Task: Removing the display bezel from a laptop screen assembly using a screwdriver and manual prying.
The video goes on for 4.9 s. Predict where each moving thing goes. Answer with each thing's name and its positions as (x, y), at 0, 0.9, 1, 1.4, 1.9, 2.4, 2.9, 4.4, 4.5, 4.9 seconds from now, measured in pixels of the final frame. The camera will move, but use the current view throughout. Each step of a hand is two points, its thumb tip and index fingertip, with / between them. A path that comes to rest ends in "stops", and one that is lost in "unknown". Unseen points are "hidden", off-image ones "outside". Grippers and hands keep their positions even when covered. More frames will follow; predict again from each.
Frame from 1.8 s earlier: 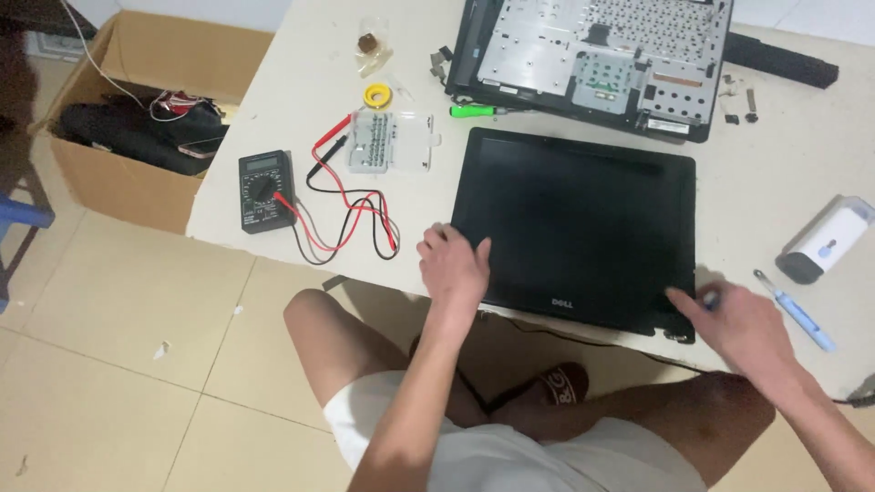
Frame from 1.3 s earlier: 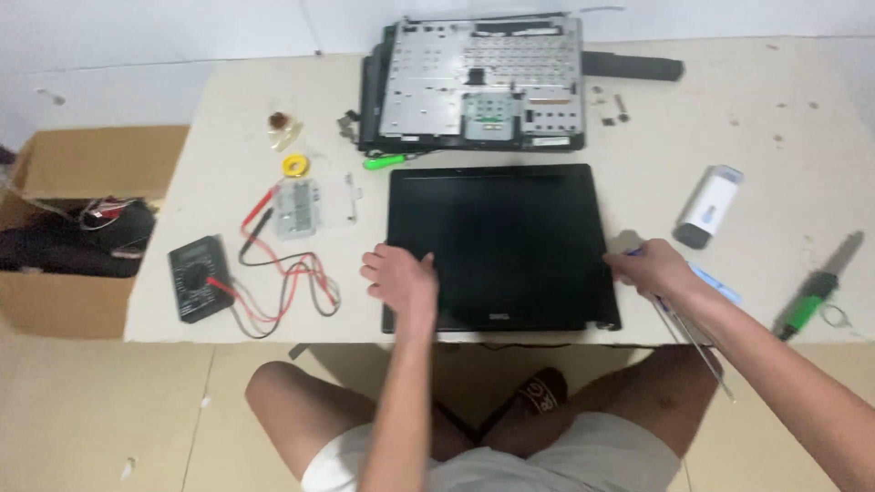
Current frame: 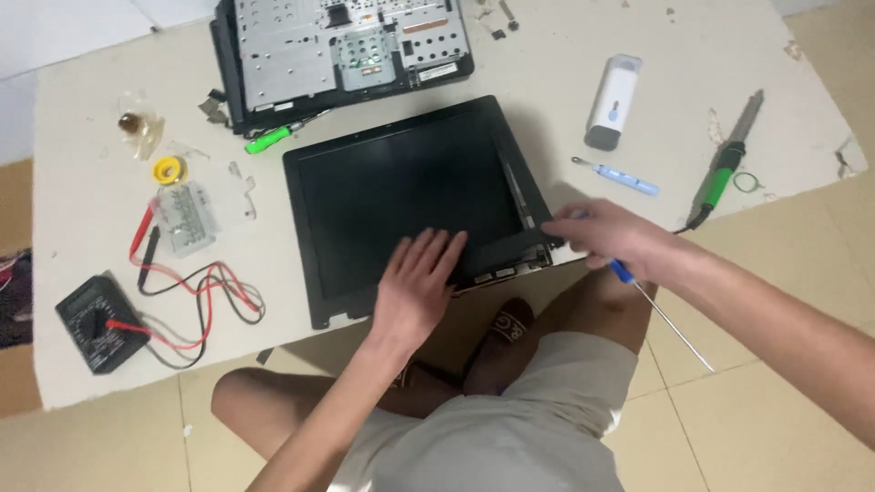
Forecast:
black Dell display bezel: (417, 208) (430, 186) (427, 207) (433, 200) (426, 203) (632, 225) (577, 255) outside outside (856, 212)
laptop LCD screen assembly: (413, 208) (421, 201) (420, 216) (424, 210) (414, 216) (427, 222) (418, 219) hidden (584, 198) (583, 173)
blue-handled screwdriver: (645, 295) (565, 285) (594, 298) (627, 289) (624, 286) (777, 350) hidden outside outside (868, 355)
left hand: (445, 286)/(459, 231) (360, 281)/(337, 246) (350, 290)/(333, 238) (294, 253)/(301, 241) (297, 230)/(307, 221) (341, 250)/(295, 239) (348, 215)/(301, 252) unknown
right hand: (542, 232)/(552, 243) (547, 294)/(545, 273) (558, 294)/(553, 276) (578, 221)/(564, 228) (569, 212)/(544, 206) (782, 297)/(757, 268) (695, 307)/(681, 285) outside outside unknown

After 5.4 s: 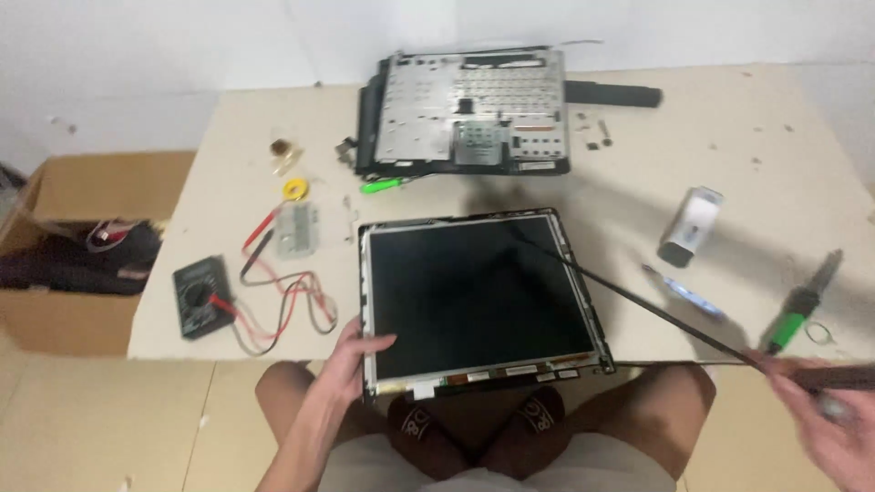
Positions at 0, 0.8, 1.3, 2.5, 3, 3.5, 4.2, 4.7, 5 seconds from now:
black Dell display bezel: (690, 328) (482, 318) (464, 310) (455, 291) (456, 319) (458, 345) (480, 343) (492, 347) (490, 346)
laptop LCD screen assembly: (479, 301) (468, 280) (460, 280) stops
blue-handled screwdriver: (829, 406) (678, 274) (637, 246) (629, 245) stops
small light-blue cleaning brush: (688, 295) (688, 295) (688, 295) (688, 295) (688, 295) (696, 286) (451, 284) (438, 278) (426, 279)
left hand: (388, 343)/(390, 308) (376, 303)/(346, 283) (343, 370)/(343, 367) (346, 354)/(367, 337) unknown
right hand: (775, 391)/(760, 367) (600, 267)/(568, 249) (630, 272)/(626, 241) (768, 334)/(829, 312) (714, 305)/(724, 269) (715, 314)/(713, 290) (462, 323)/(464, 283) (446, 313)/(442, 268) (438, 304)/(440, 273)

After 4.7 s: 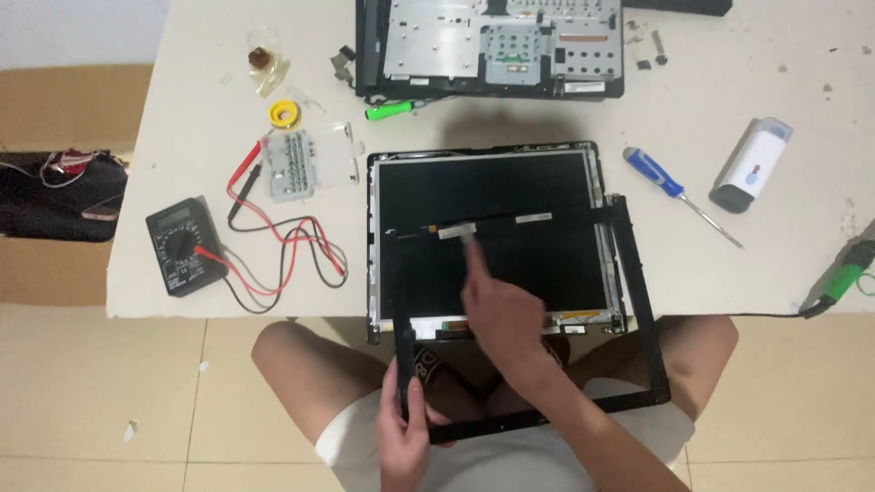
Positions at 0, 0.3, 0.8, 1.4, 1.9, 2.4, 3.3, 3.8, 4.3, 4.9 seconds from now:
small light-blue cleaning brush: (470, 246) (456, 248) (436, 254) (410, 253) (409, 260) (402, 255) (419, 254) (414, 240) (416, 242) (405, 287)
left hand: (415, 386)/(401, 355) (420, 387)/(401, 356) (425, 382)/(411, 352) (428, 379)/(414, 352) (423, 377)/(411, 349) (419, 377)/(419, 353) (422, 372)/(419, 346) (420, 370)/(416, 345) (420, 372)/(415, 346) (413, 366)/(411, 344)
right hand: (476, 281)/(473, 232) (468, 272)/(470, 237) (450, 289)/(449, 252) (438, 286)/(429, 248) (442, 284)/(413, 247) (442, 269)/(414, 247) (464, 262)/(439, 245) (455, 253)/(434, 235) (457, 255)/(435, 237) (471, 291)/(419, 271)

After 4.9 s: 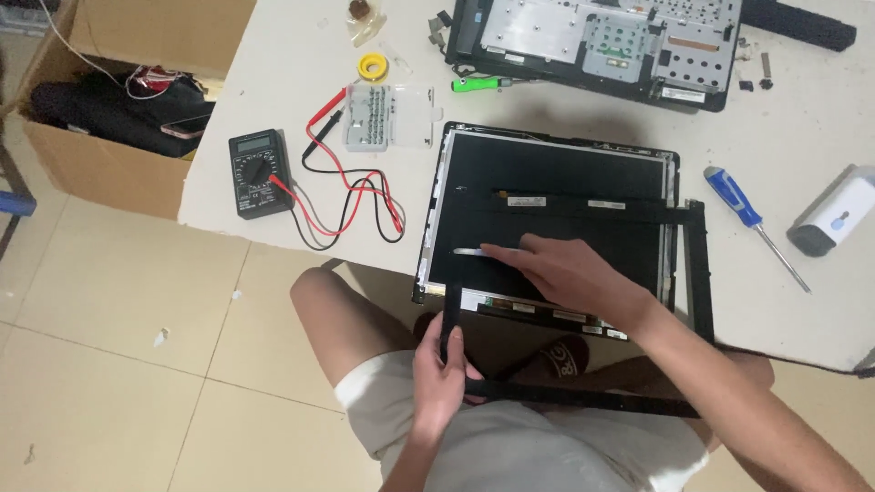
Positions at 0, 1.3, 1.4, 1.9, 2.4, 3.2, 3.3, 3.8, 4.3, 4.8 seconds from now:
small light-blue cleaning brush: (476, 251) (486, 256) (477, 252) (470, 222) (473, 212) (481, 208) (473, 223) (481, 218) (488, 212) (491, 212)
right hand: (529, 273)/(483, 242) (517, 275)/(478, 237) (510, 272)/(473, 242) (503, 235)/(473, 219) (502, 228)/(475, 209) (504, 221)/(475, 198) (495, 239)/(465, 214) (504, 230)/(474, 212) (500, 217)/(515, 247) (500, 218)/(524, 245)

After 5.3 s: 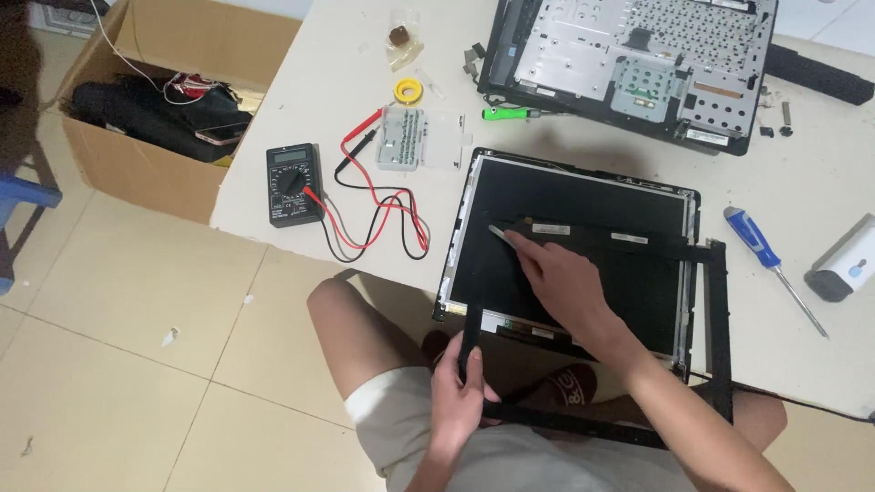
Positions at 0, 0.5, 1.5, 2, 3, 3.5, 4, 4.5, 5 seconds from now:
black Dell display bezel: (599, 332) (599, 329) (598, 332) (594, 333) (601, 301) (605, 305) (616, 269) (599, 268) (592, 266)
small light-blue cleaning brush: (505, 236) (491, 245) (486, 280) (496, 221) (501, 265) (509, 316) (543, 375) (513, 285) (502, 302)
left hand: (475, 354)/(475, 332) (474, 354)/(476, 330) (473, 354)/(473, 330) (474, 354)/(470, 331) (477, 380)/(477, 351) (479, 388)/(475, 351) (481, 364)/(500, 338) (479, 367)/(473, 337) (472, 363)/(468, 334)
right hand: (524, 259)/(511, 232) (516, 266)/(494, 239) (519, 293)/(483, 274) (514, 233)/(499, 215) (529, 282)/(506, 263) (537, 331)/(518, 316) (547, 397)/(544, 361) (545, 304)/(518, 284) (536, 322)/(508, 294)

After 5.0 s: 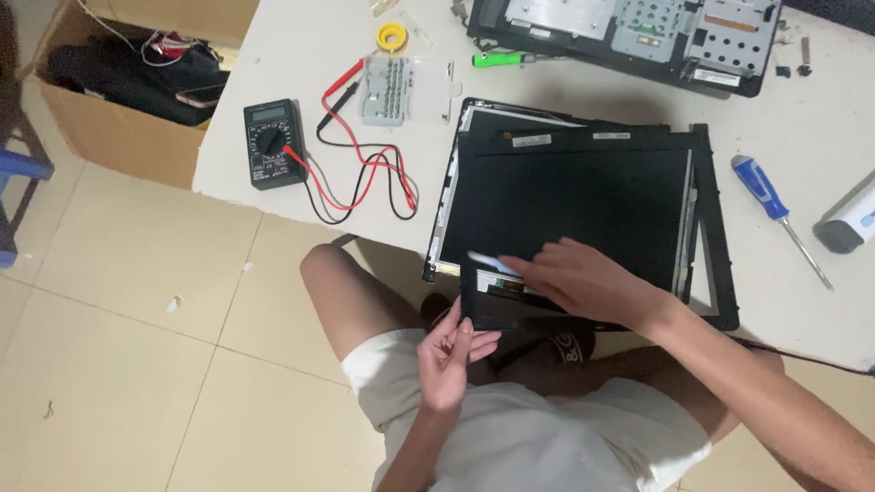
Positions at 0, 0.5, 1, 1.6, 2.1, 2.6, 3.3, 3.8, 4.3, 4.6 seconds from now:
black Dell display bezel: (593, 225) (597, 225) (601, 232) (603, 236) (611, 239) (613, 240) (613, 248) (621, 246) stops
small light-blue cleaning brush: (496, 265) (497, 275) (498, 232) (486, 319) (517, 345) (579, 346) (608, 346) (596, 361) (649, 372) (646, 388)
left hand: (467, 327)/(464, 298) (469, 324)/(467, 296) (467, 321)/(465, 295) (437, 311)/(468, 298) (477, 324)/(483, 318) (486, 323)/(510, 319) (470, 320)/(510, 320) (481, 320)/(527, 333) (479, 328)/(523, 348) (486, 325)/(529, 346)
right hand: (532, 285)/(503, 256) (540, 286)/(501, 265) (539, 248)/(507, 227) (545, 330)/(494, 314) (537, 378)/(522, 357) (586, 343)/(585, 346) (631, 369)/(620, 364) (600, 389)/(592, 380) (659, 385)/(653, 396) (653, 406)/(652, 385)

